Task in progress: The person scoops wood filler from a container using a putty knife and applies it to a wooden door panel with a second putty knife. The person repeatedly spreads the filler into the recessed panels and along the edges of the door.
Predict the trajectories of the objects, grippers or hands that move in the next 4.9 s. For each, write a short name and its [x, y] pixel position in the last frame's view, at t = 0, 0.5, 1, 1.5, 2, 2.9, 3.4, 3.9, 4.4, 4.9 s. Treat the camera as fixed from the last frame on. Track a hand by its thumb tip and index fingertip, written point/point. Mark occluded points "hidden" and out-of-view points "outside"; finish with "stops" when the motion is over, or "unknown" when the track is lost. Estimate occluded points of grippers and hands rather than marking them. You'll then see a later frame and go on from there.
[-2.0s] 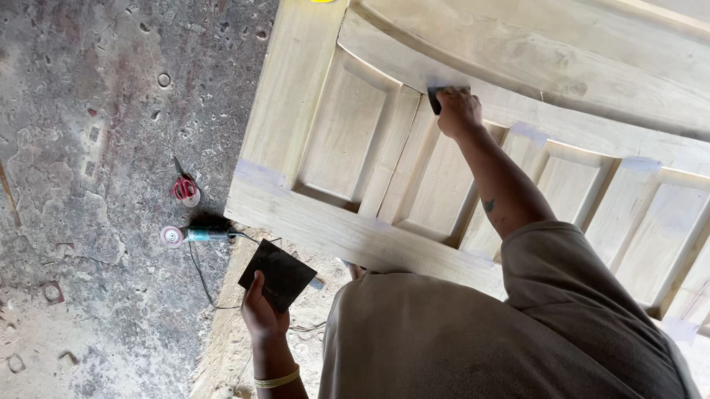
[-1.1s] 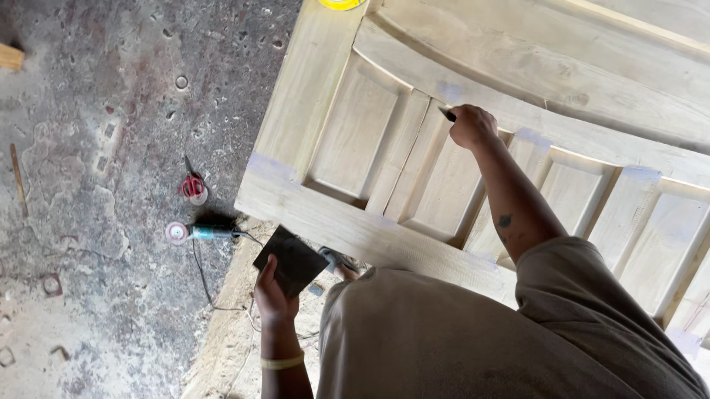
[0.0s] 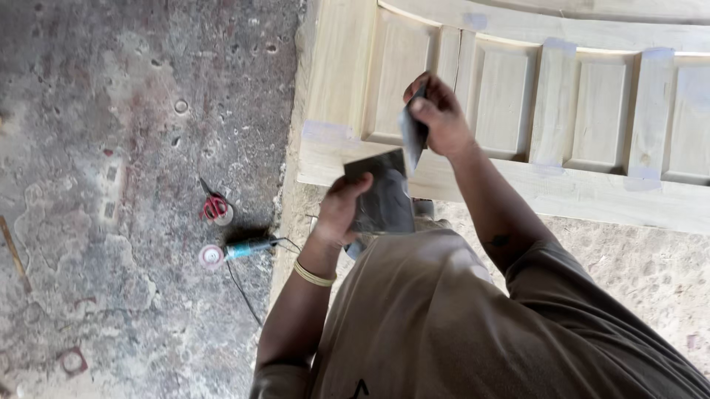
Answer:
square metal putty scraper: [379, 193] [350, 213] [290, 174] [275, 194] [279, 222] [289, 196] [296, 184] [338, 130] [289, 130] [282, 151]
black-handled metal putty scraper: [414, 129] [399, 158] [394, 163] [476, 54] [447, 38] [456, 47] [464, 40] [383, 106] [349, 112] [332, 144]
left hand: [367, 175]/[372, 176] [340, 190]/[351, 191] [267, 164]/[280, 161] [254, 185]/[265, 173] [256, 218]/[265, 210] [266, 188]/[277, 180] [275, 174]/[285, 163] [320, 122]/[332, 114] [271, 115]/[285, 107] [274, 131]/[291, 132]
right hand: [417, 104]/[416, 93] [388, 151]/[402, 132] [399, 169]/[394, 156] [478, 69]/[477, 53] [449, 41]/[447, 27] [456, 50]/[453, 35] [475, 49]/[467, 40] [402, 115]/[374, 95] [368, 124]/[350, 111] [321, 127]/[334, 119]

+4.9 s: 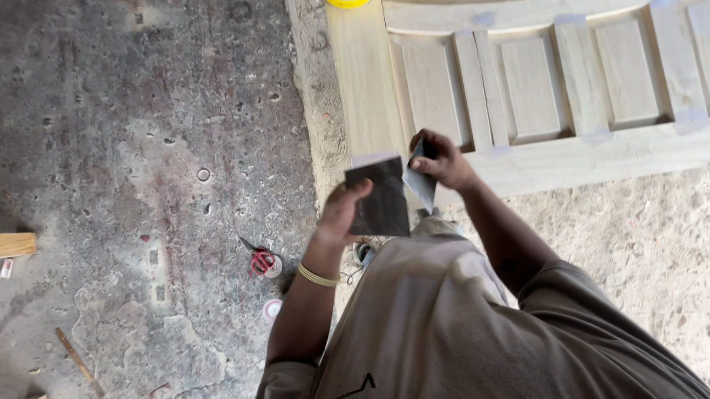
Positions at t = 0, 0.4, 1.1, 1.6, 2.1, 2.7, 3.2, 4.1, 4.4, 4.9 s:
square metal putty scraper: [378, 197] [358, 171] [281, 265] [308, 328] [311, 326] [309, 266] [352, 176] [203, 299] [162, 259] outside
black-handled metal putty scraper: [422, 177] [416, 192] [512, 57] [488, 42] [476, 34] [459, 22] [384, 138] [218, 217] [168, 234] outside
left hand: [369, 181]/[380, 177] [347, 156]/[355, 154] [266, 259]/[275, 263] [288, 311]/[291, 306] [293, 306]/[297, 298] [291, 262]/[294, 249] [332, 173]/[342, 159] [173, 305]/[182, 288] [137, 260]/[152, 256] outside
right hand: [410, 164]/[414, 153] [404, 184]/[417, 165] [516, 52]/[515, 51] [495, 25]/[492, 30] [465, 37]/[465, 41] [464, 31]/[452, 18] [392, 164]/[373, 143] [195, 223]/[193, 202] [153, 244]/[151, 214] outside

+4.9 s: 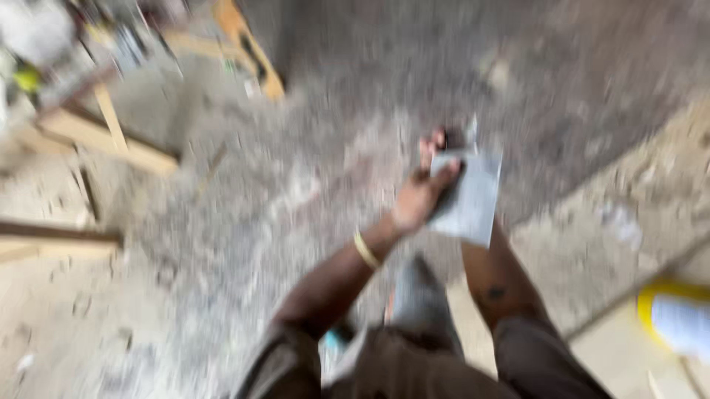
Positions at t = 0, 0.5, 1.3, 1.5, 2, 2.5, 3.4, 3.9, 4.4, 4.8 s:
square metal putty scraper: [465, 196] [634, 41] outside outside outside outside outside outside outside outside
black-handled metal putty scraper: [460, 134] [555, 87] outside outside outside outside outside [651, 254] [701, 248] outside
left hand: [459, 163]/[449, 159] outside/[611, 13] outside outside outside outside outside outside outside outside
right hand: [462, 140]/[443, 145] outside outside outside outside outside outside [653, 261]/[648, 274] [701, 262]/[677, 261] outside

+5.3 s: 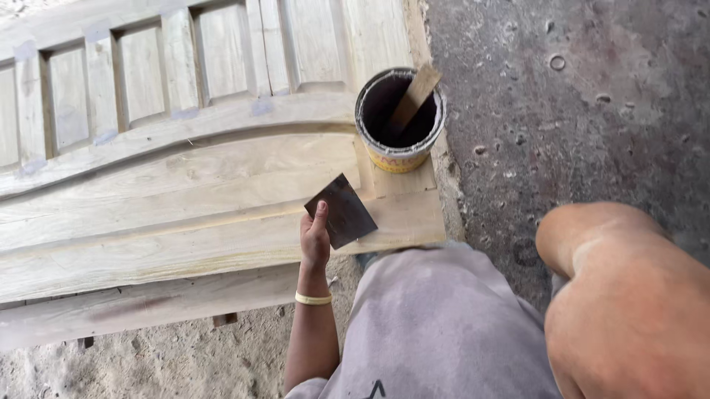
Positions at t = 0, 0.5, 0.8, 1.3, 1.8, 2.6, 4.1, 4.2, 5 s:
square metal putty scraper: [342, 212] [376, 205] [396, 188] [395, 194] [398, 192] [401, 185] [353, 169] [357, 161] [365, 143]
black-handled metal putty scraper: [451, 133] [463, 128] [469, 125] [455, 124] [462, 124] [474, 108] [617, 105] [633, 107] hidden
flat wooden stirring stick: [413, 100] [413, 100] [414, 107] [404, 112] [414, 101] [418, 108] [503, 78] [507, 74] [451, 146]
left hand: [322, 204]/[333, 213] [370, 192]/[375, 192] [398, 186]/[395, 189] [397, 190]/[394, 189] [398, 190]/[393, 193] [402, 190]/[392, 201] [325, 164]/[341, 152] [327, 153]/[343, 142] [333, 129]/[359, 125]
right hand: [563, 331]/[502, 285] [592, 251]/[549, 224] [435, 82]/[456, 81] [415, 97]/[421, 88] [410, 99]/[416, 89] [418, 102]/[430, 100] [586, 47]/[561, 66] [602, 48]/[576, 63] [526, 162]/[515, 157]

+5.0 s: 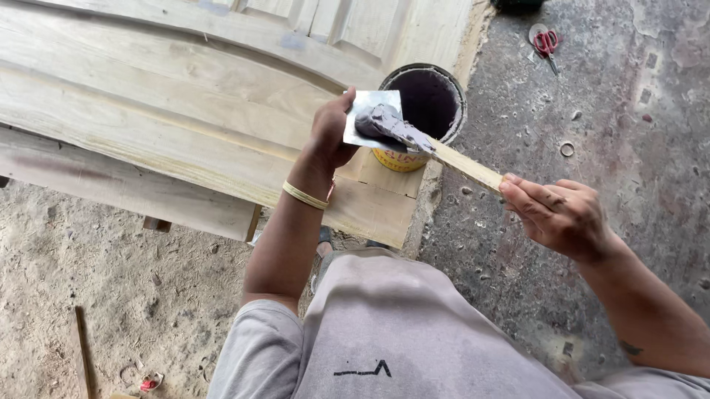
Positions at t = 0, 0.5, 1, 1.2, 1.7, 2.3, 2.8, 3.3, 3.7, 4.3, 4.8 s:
square metal putty scraper: [374, 119] [348, 151] [360, 145] [345, 153] [277, 176] [263, 182] stops
black-handled metal putty scraper: hidden hidden [612, 208] [608, 182] [465, 172] [353, 241] [320, 231] [338, 228] [343, 202] [335, 202] [336, 208]
flat wooden stirring stick: [449, 157] [460, 162] [514, 107] [504, 112] [445, 126] [452, 130] stops
small red hardener tube: [331, 191] [331, 191] [331, 191] [331, 191] [331, 191] [331, 191] [316, 186] [305, 185] [308, 184] [311, 189] [312, 196]
left hand: [350, 90]/[376, 98] [328, 112]/[350, 122] [327, 125]/[357, 122] [313, 137]/[338, 130] [248, 158]/[276, 155] [247, 160]/[261, 168] [278, 188]/[280, 178] [303, 189]/[316, 178] [307, 189]/[316, 178] [311, 197]/[323, 182] [314, 204]/[329, 190]
right hand: [508, 200]/[501, 189] [553, 192]/[539, 181] [589, 131]/[576, 125] [575, 129]/[561, 123] [463, 113]/[473, 117] [347, 199]/[362, 211] [306, 198]/[321, 187] [322, 198]/[335, 181] [344, 201]/[352, 192] [336, 197]/[343, 191] [336, 201]/[342, 196]

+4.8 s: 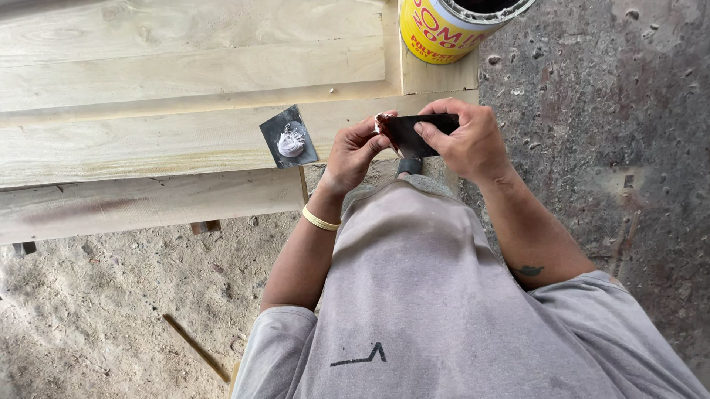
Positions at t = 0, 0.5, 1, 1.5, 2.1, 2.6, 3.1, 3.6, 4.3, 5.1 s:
square metal putty scraper: [288, 137] [288, 137] [288, 137] [288, 137] [289, 139] [279, 167] [322, 172] [387, 180] [542, 208] [596, 100]
black-handled metal putty scraper: [422, 135] [427, 132] [460, 125] [475, 127] [439, 156] [352, 193] [367, 197] [407, 210] [652, 238] outside
small red hardener tube: [387, 132] [390, 126] [390, 109] [380, 127] stops
left hand: [389, 140]/[396, 117] [386, 129]/[398, 115] [390, 118]/[387, 110] [358, 122]/[348, 117] [278, 162]/[275, 162] [256, 192]/[259, 172] [296, 165]/[320, 159] [368, 161]/[395, 165] [548, 186]/[562, 194] [612, 67]/[622, 84]
right hand: [419, 127]/[423, 118] [425, 120]/[426, 110] [462, 114]/[462, 102] [475, 117]/[471, 104] [440, 140]/[439, 127] [347, 182]/[350, 165] [361, 192]/[363, 172] [402, 234]/[392, 221] [607, 263]/[600, 248] outside/[708, 123]

